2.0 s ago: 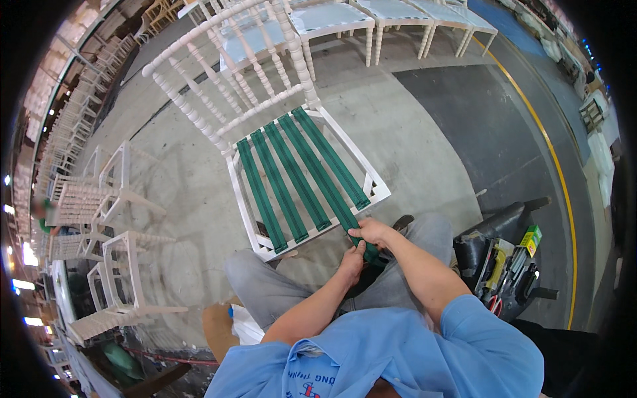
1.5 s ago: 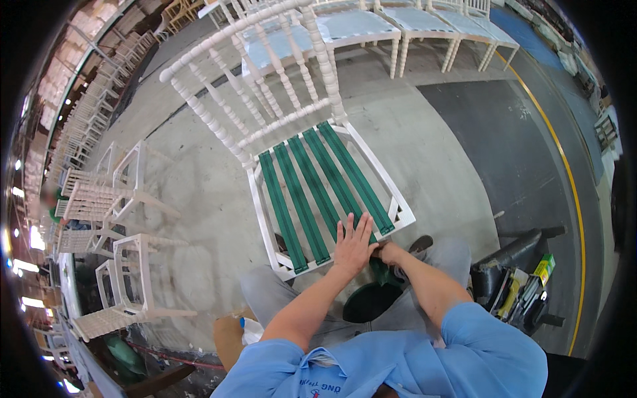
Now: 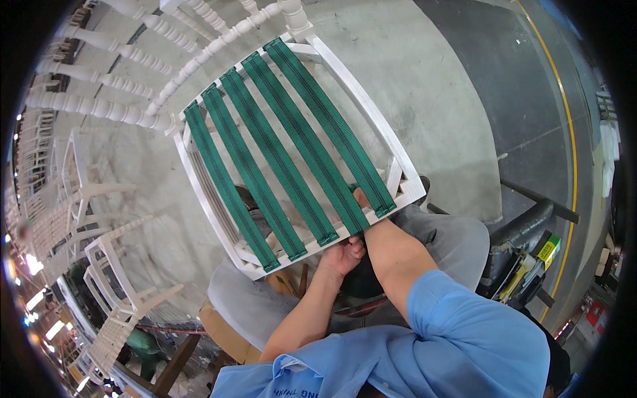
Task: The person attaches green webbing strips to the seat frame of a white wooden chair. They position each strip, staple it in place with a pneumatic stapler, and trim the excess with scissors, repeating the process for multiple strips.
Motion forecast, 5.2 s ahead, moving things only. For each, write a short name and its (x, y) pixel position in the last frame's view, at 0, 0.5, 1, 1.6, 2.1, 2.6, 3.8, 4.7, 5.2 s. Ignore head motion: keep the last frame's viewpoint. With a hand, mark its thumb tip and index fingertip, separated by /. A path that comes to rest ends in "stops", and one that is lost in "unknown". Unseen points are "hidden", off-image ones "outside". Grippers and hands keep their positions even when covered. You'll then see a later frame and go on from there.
yellow pneumatic stapler: (518, 274) (518, 274) (518, 274) (517, 276) (527, 271) (453, 277) (411, 266) (472, 305) (484, 320)
left hand: (337, 221)/(349, 229) (336, 203)/(346, 201) (343, 202)/(352, 198) (343, 190)/(349, 194) (343, 185)/(357, 190) (355, 185)/(360, 187) (357, 183)/(375, 185) (428, 306)/(449, 300) (449, 340)/(471, 321)
right hand: (361, 170)/(341, 178) (359, 174)/(343, 180) (346, 181)/(333, 188) (524, 261)/(525, 262) (516, 269)/(520, 263) (439, 272)/(445, 246) (399, 242)/(401, 234) (506, 283)/(462, 272) (506, 268)/(481, 260)

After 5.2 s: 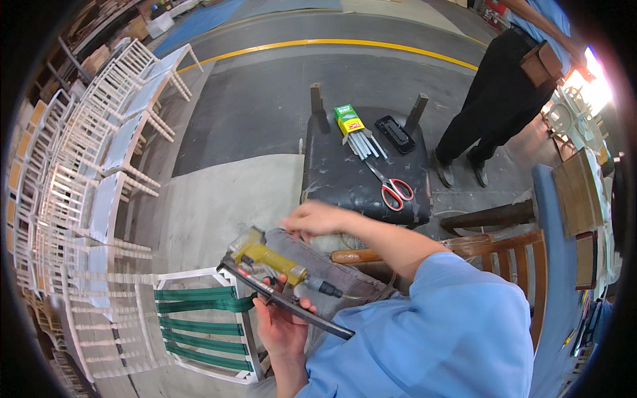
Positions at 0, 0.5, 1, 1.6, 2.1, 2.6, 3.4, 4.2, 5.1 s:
yellow pneumatic stapler: (271, 267) (257, 289) (257, 296) (242, 304) (246, 309) (253, 311) (249, 294) (251, 283) (216, 272)
strip of silver staples: hidden hidden (272, 260) (235, 304) (242, 308) (244, 313) hidden (223, 320) hidden
left hand: (254, 302)/(266, 278) (256, 306)/(255, 290) (263, 298)/(258, 289) (271, 294)/(257, 292) (277, 302)/(261, 298) (254, 315)/(257, 304) (244, 317)/(221, 314) (231, 335)/(225, 340) (271, 319)/(264, 317)
right hand: (280, 222)/(290, 235) (391, 154)/(391, 149) (295, 237)/(291, 237) (251, 291)/(252, 290) (244, 282)/(247, 280) (243, 300)/(266, 314) (234, 288)/(241, 293) (238, 276)/(246, 284) (214, 260)/(220, 269)

